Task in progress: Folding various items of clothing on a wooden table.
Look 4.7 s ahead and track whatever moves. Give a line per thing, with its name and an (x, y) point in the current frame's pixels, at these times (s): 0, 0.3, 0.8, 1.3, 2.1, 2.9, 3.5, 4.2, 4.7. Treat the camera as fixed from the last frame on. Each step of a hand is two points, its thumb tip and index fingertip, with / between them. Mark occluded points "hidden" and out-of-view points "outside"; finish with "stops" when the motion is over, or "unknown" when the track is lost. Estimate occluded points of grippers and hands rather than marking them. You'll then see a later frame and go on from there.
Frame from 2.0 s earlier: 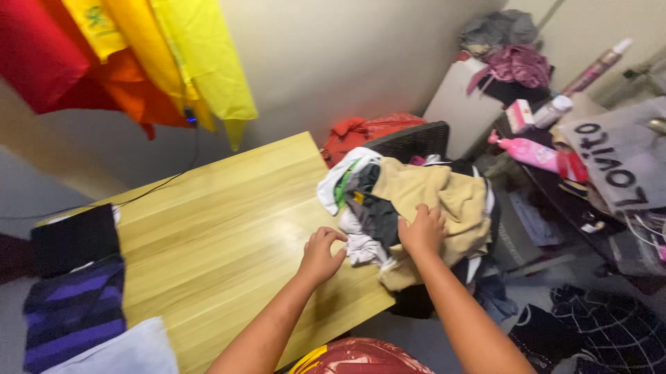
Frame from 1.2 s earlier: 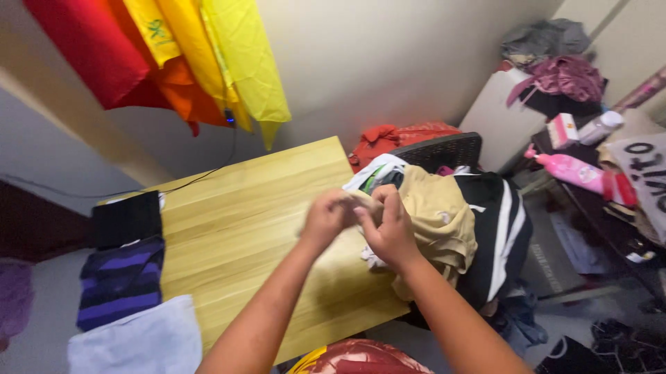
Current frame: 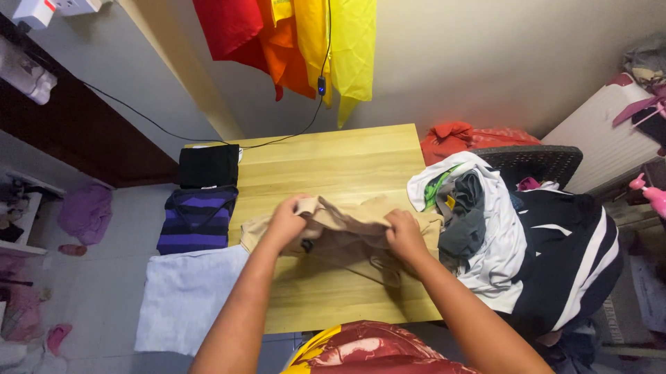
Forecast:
beige t-shirt: (349, 234) (348, 235) (326, 210) (308, 212) (318, 202) (326, 207) (340, 221) (340, 209) (336, 200)
left hand: (310, 214)/(313, 199) (352, 213)/(348, 190) (286, 170)/(295, 164) (248, 160)/(264, 155) (192, 140)/(195, 137) (160, 140)/(177, 134) (276, 286)/(254, 286) (275, 241)/(285, 244) (227, 227)/(238, 222)
right hand: (390, 229)/(386, 219) (366, 207)/(365, 191) (384, 230)/(404, 198) (356, 213)/(363, 194) (442, 198)/(442, 190) (509, 133)/(471, 135) (413, 286)/(405, 255) (422, 222)/(427, 205) (443, 211)/(460, 189)

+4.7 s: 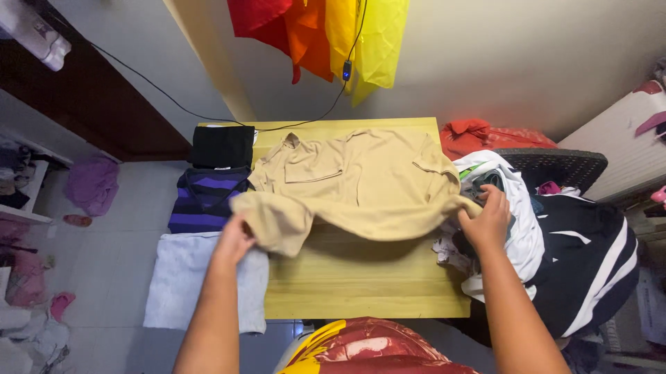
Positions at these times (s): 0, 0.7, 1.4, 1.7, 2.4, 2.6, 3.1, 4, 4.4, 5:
beige t-shirt: (352, 189) (349, 181) (349, 195) (350, 194) (355, 186) (356, 187) (359, 146) (354, 203) (352, 205) (354, 215)
left hand: (238, 208)/(250, 204) (277, 229)/(267, 223) (267, 216)/(261, 211) (266, 233)/(255, 225) (273, 208)/(269, 196) (274, 216)/(262, 201) (202, 150)/(197, 144) (210, 250)/(210, 247) (244, 247)/(240, 248) (209, 279)/(207, 277)
right hand: (463, 208)/(483, 187) (445, 202)/(443, 195) (458, 194)/(468, 184) (446, 205)/(462, 188) (431, 197)/(441, 182) (430, 190)/(438, 177) (512, 118)/(512, 123) (492, 221)/(496, 202) (478, 218)/(486, 205) (488, 239)/(492, 225)

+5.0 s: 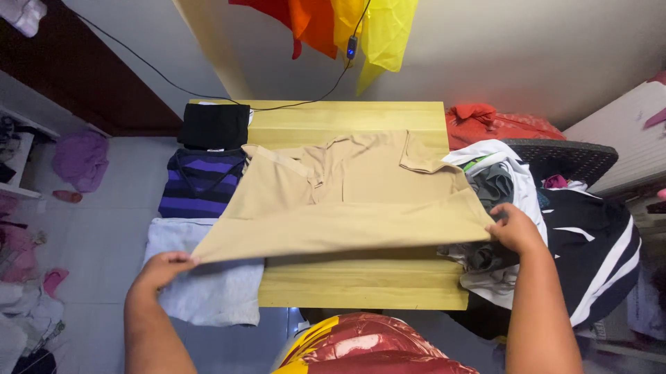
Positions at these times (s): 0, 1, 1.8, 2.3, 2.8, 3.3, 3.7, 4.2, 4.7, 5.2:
beige t-shirt: (349, 199) (353, 197) (361, 190) (356, 187) (336, 196) (345, 192) (344, 190) (349, 212) (346, 206) (341, 208)
left hand: (195, 261)/(193, 258) (251, 211)/(248, 210) (240, 209)/(275, 212) (250, 198)/(237, 194) (290, 179)/(282, 157) (298, 163)/(284, 153) (267, 144)/(258, 141) (257, 206)/(246, 196) (248, 159)/(237, 157) (221, 166)/(222, 167)
right hand: (486, 228)/(491, 214) (365, 193)/(364, 184) (285, 228)/(277, 224) (352, 222)/(352, 221) (395, 159)/(405, 148) (448, 129)/(447, 129) (446, 130)/(448, 128) (459, 196)/(456, 190) (450, 163)/(453, 150) (449, 160)/(451, 161)

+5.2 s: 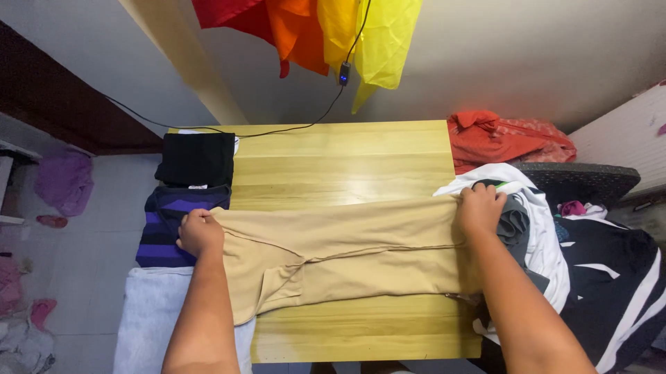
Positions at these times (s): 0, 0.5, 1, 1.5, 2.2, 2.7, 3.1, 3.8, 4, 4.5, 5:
beige t-shirt: (343, 255) (346, 250) (352, 246) (353, 246) (352, 245) (347, 248) (348, 249) (345, 251) (345, 251) (335, 254) (307, 262)
left hand: (207, 214)/(208, 215) (266, 230)/(247, 208) (235, 263)/(234, 244) (224, 236)/(243, 235) (244, 244)/(226, 222) (232, 244)/(217, 220) (234, 206)/(219, 202) (274, 243)/(262, 222) (299, 239)/(282, 218) (369, 247)/(359, 225) (325, 224)/(344, 229)
right hand: (462, 198)/(464, 197) (423, 225)/(430, 201) (299, 287)/(275, 265) (275, 231)/(282, 224) (297, 243)/(312, 220) (295, 252)/(301, 226) (296, 268)/(288, 246) (333, 257)/(330, 235) (439, 232)/(465, 219) (457, 237)/(481, 229) (330, 264)/(337, 246)

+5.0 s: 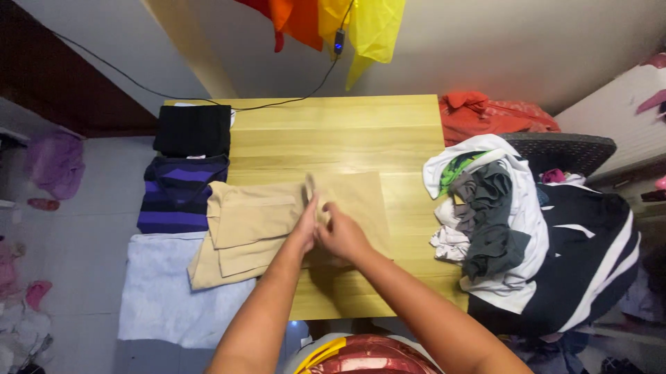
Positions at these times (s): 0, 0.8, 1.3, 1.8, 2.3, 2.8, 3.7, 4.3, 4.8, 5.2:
beige t-shirt: (297, 226) (288, 227) (317, 223) (354, 225) (337, 228) (335, 229) (336, 224) (334, 233) (337, 234) (312, 179)
left hand: (314, 194)/(332, 199) (294, 221)/(278, 203) (339, 235)/(313, 207) (351, 201)/(365, 202) (312, 226)/(304, 216) (325, 232)/(306, 202) (336, 232)/(319, 214) (286, 216)/(306, 222) (302, 226)/(291, 210) (270, 176)/(255, 161)
right hand: (318, 226)/(325, 210) (361, 226)/(378, 208) (379, 220)/(388, 206) (374, 219)/(389, 189) (348, 248)/(350, 229) (346, 237)/(350, 210) (350, 224)/(350, 209) (332, 272)/(330, 264) (354, 233)/(352, 228) (332, 180)/(348, 164)

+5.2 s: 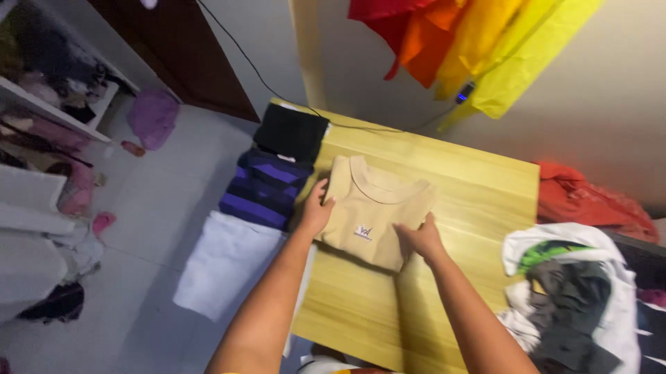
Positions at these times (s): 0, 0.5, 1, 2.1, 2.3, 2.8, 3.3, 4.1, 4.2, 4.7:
beige t-shirt: (375, 213) (362, 215) (362, 215) (348, 228) (334, 212) (276, 149) (283, 129) (272, 143) stops
folded black garment bundle: (291, 133) (276, 129) (270, 108) (349, 195) (329, 174) (268, 113) (276, 103) (278, 126) stops
left hand: (334, 198)/(324, 179) (265, 138)/(253, 129) (267, 116)/(270, 121) (333, 199)/(328, 202) (317, 183)/(312, 168) (259, 128)/(258, 130) (264, 135)/(251, 131) (392, 245)/(385, 229) (417, 255)/(411, 239) (502, 307)/(498, 295)
right hand: (397, 223)/(416, 210) (327, 159)/(336, 155) (313, 136)/(310, 135) (374, 204)/(367, 210) (365, 189)/(358, 194) (308, 133)/(307, 137) (306, 135)/(316, 134) (482, 273)/(502, 261) (520, 295)/(547, 287) (576, 339)/(586, 328)

